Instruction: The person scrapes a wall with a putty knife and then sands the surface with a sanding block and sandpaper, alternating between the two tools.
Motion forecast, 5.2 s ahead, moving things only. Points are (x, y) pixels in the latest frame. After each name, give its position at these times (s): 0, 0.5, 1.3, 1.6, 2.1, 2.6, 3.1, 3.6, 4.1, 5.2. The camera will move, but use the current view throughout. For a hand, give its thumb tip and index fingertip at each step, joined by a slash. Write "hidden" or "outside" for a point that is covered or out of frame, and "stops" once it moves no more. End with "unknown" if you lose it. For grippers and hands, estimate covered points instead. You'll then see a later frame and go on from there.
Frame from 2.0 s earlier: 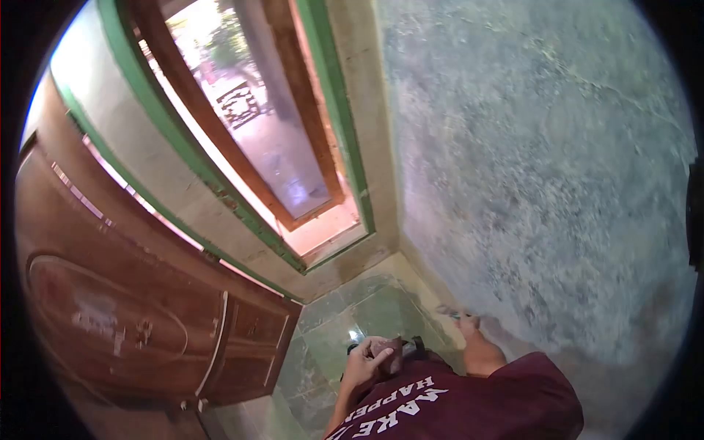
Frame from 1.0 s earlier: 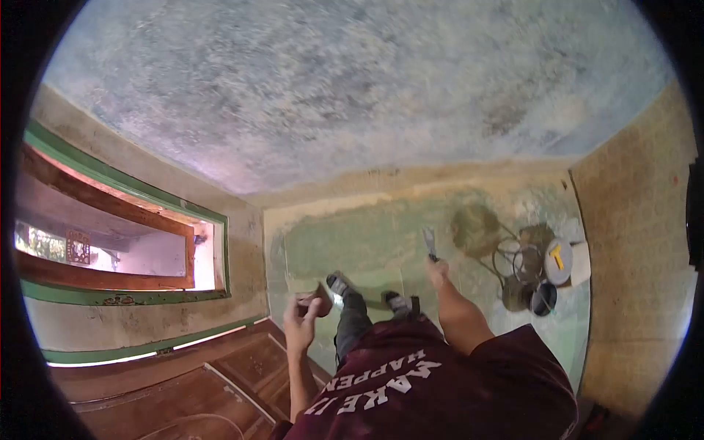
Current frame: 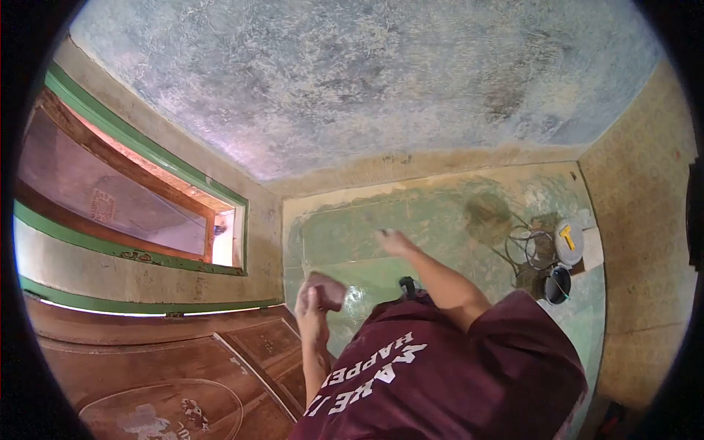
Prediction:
putty knife with green-black handle: (383, 234) (369, 290) (364, 284) (406, 282) (411, 276) (369, 280) (463, 292) (422, 290) (333, 208) (267, 155)
folded reddish sandpaper: (324, 291) (270, 306) (329, 294) (244, 284) (258, 299) (321, 313) (242, 318) (264, 296) (253, 223) (277, 142)
left hand: (309, 289)/(313, 282) (255, 313)/(262, 301) (304, 289)/(316, 284) (233, 292)/(241, 279) (250, 313)/(257, 295) (304, 308)/(317, 305) (228, 325)/(234, 313) (253, 297)/(254, 291) (245, 224)/(248, 222) (274, 149)/(283, 153)
right hand: (381, 236)/(385, 234) (373, 297)/(366, 287) (367, 288)/(357, 266) (405, 288)/(400, 280) (413, 284)/(423, 288) (377, 292)/(377, 280) (457, 303)/(462, 302) (416, 296)/(423, 297) (333, 213)/(341, 217) (268, 138)/(270, 136)

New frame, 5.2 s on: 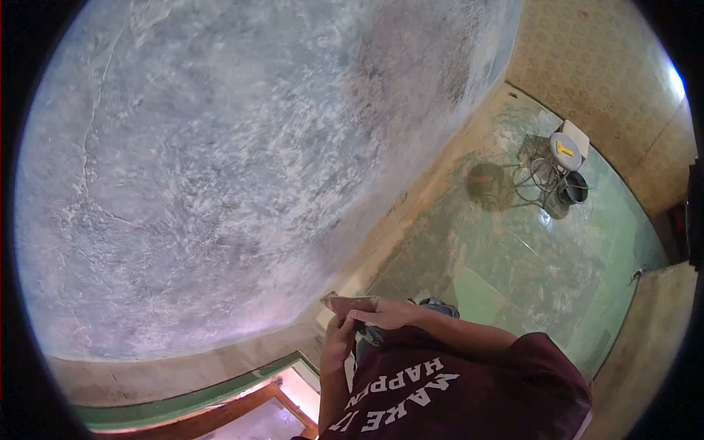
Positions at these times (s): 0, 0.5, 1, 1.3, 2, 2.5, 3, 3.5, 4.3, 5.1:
putty knife with green-black handle: (368, 333) (284, 331) (289, 328) (276, 331) (280, 310) (289, 300) (310, 290) (358, 278) (387, 288) (365, 272)
folded reddish sandpaper: (350, 306) (292, 313) (301, 284) (298, 255) (291, 178) (293, 161) (369, 235) (377, 277) (419, 272) (425, 287)
left hand: (350, 315)/(356, 306) (288, 322)/(297, 320) (294, 322)/(304, 321) (279, 323)/(290, 322) (282, 299)/(294, 297) (291, 289)/(303, 288) (314, 274)/(325, 275) (358, 247)/(373, 265) (396, 262)/(401, 282) (371, 276)/(371, 278)
right hand: (351, 316)/(338, 308) (292, 323)/(281, 305) (296, 291)/(294, 272) (292, 266)/(289, 245) (285, 202)/(281, 165) (287, 181)/(287, 145) (364, 235)/(363, 226) (377, 283)/(363, 263) (419, 275)/(418, 264) (432, 281)/(429, 280)

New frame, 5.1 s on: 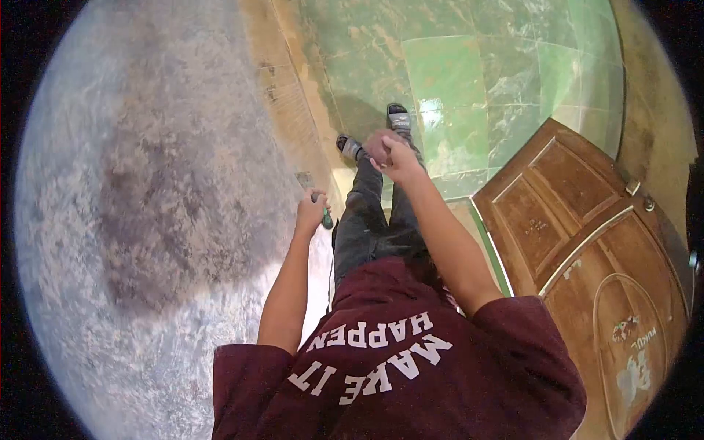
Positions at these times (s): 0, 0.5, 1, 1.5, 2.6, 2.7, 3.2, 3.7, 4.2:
putty knife with green-black handle: (315, 198) (349, 176) (355, 181) (328, 164) (322, 177) (318, 177) (327, 173) (339, 171) (342, 171)
folded reddish sandpaper: (382, 146) (454, 135) (409, 139) (396, 158) (435, 161) (441, 166) (425, 162) (314, 158) (286, 159)
left hand: (324, 195)/(326, 194) (357, 185)/(359, 186) (361, 181)/(361, 176) (337, 167)/(339, 168) (343, 179)/(334, 177) (340, 181)/(330, 177) (349, 179)/(339, 175) (355, 192)/(349, 188) (356, 180)/(351, 179)
right hand: (381, 134)/(378, 132) (454, 127)/(451, 125) (408, 134)/(407, 132) (396, 154)/(399, 153) (435, 157)/(432, 157) (442, 162)/(439, 162) (424, 159)/(424, 159) (316, 163)/(309, 152) (289, 164)/(286, 155)

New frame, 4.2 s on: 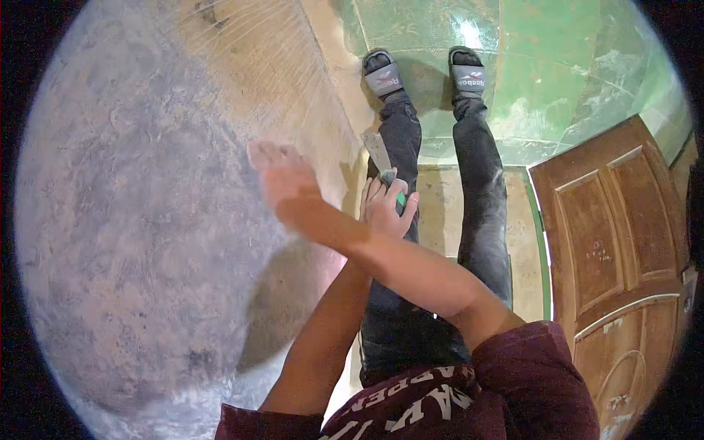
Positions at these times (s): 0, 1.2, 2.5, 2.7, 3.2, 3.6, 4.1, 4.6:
folded reddish sandpaper: (262, 154) (265, 131) (255, 147) (277, 119) (252, 153) (252, 163) (273, 124) (266, 127)
right hand: (270, 168)/(262, 141) (252, 154)/(257, 133) (260, 159)/(261, 136) (268, 139)/(272, 119) (251, 162)/(254, 141) (254, 167)/(258, 143) (265, 151)/(263, 127) (256, 152)/(260, 134)

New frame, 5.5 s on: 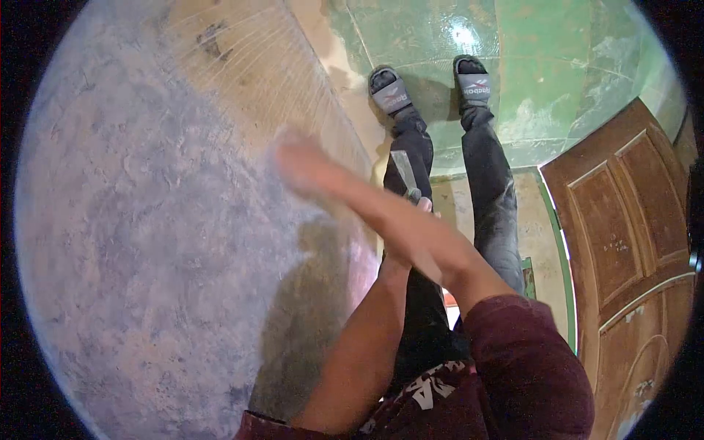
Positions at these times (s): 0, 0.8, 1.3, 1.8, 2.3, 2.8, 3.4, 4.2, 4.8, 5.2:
putty knife with green-black handle: (410, 185) (409, 184) (411, 183) (409, 185) (411, 189) (415, 193) stops
folded reddish sandpaper: (288, 143) (268, 151) (277, 155) (287, 139) (281, 171) (309, 159) (311, 193) (300, 204) (310, 200) (306, 196)
right hand: (276, 175)/(281, 160) (265, 177)/(265, 155) (271, 171)/(276, 152) (279, 168)/(279, 150) (278, 186)/(276, 163) (297, 188)/(299, 157) (302, 220)/(302, 186) (290, 227)/(290, 196) (301, 222)/(296, 192) (298, 226)/(294, 197)

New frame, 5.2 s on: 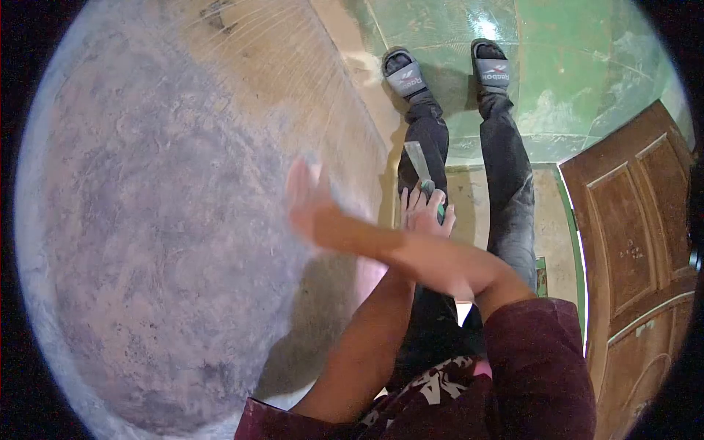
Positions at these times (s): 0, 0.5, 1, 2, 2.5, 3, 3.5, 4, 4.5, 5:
putty knife with green-black handle: (425, 178) (426, 177) (425, 176) (422, 177) (425, 171) (424, 174) (420, 170) (425, 172) (427, 175) (361, 65)
folded reddish sandpaper: (309, 174) (307, 186) (309, 178) (308, 172) (318, 158) (315, 162) (325, 139) (329, 137) (349, 64) (349, 64)
left hand: (451, 207)/(442, 198) (450, 204)/(442, 196) (450, 205)/(441, 197) (448, 204)/(439, 197) (450, 203)/(441, 194) (450, 204)/(440, 195) (447, 200)/(437, 193) (451, 201)/(441, 196) (453, 202)/(443, 198) (462, 215)/(445, 188)
right hand: (299, 204)/(297, 174) (300, 208)/(301, 176) (303, 213)/(298, 175) (299, 197)/(295, 181) (302, 205)/(307, 183) (301, 204)/(304, 176) (315, 140)/(327, 133) (325, 134)/(329, 135) (326, 133)/(329, 133) (363, 83)/(363, 77)

